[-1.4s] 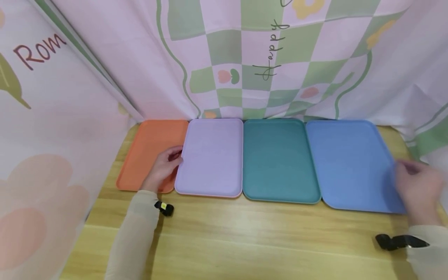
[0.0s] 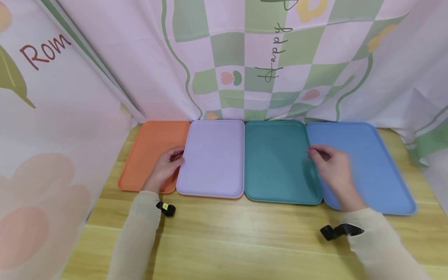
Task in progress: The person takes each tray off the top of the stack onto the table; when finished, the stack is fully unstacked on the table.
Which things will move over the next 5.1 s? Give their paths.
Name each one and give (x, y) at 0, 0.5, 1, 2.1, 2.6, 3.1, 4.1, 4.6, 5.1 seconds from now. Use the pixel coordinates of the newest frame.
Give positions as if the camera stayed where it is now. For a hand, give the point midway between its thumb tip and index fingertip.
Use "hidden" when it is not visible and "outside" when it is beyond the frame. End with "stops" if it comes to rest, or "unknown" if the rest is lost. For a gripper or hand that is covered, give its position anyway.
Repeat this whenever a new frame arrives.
lavender plastic tray: (213, 157) (213, 157) (213, 157) (213, 157) (213, 157) (213, 157) (222, 156) (231, 156) (242, 158)
right hand: (320, 148) (298, 148) (280, 151) (256, 154) (253, 155) (253, 155) (263, 151) (273, 149) (284, 148)

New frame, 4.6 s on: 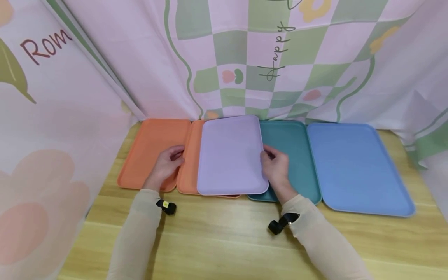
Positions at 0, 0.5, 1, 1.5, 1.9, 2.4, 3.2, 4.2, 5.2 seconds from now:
lavender plastic tray: (232, 155) (243, 158) (253, 167) (259, 179) (259, 190) (256, 205) (254, 229) (248, 238) (246, 242)
right hand: (273, 148) (284, 148) (294, 152) (296, 156) (293, 161) (286, 169) (271, 187) (261, 197) (258, 201)

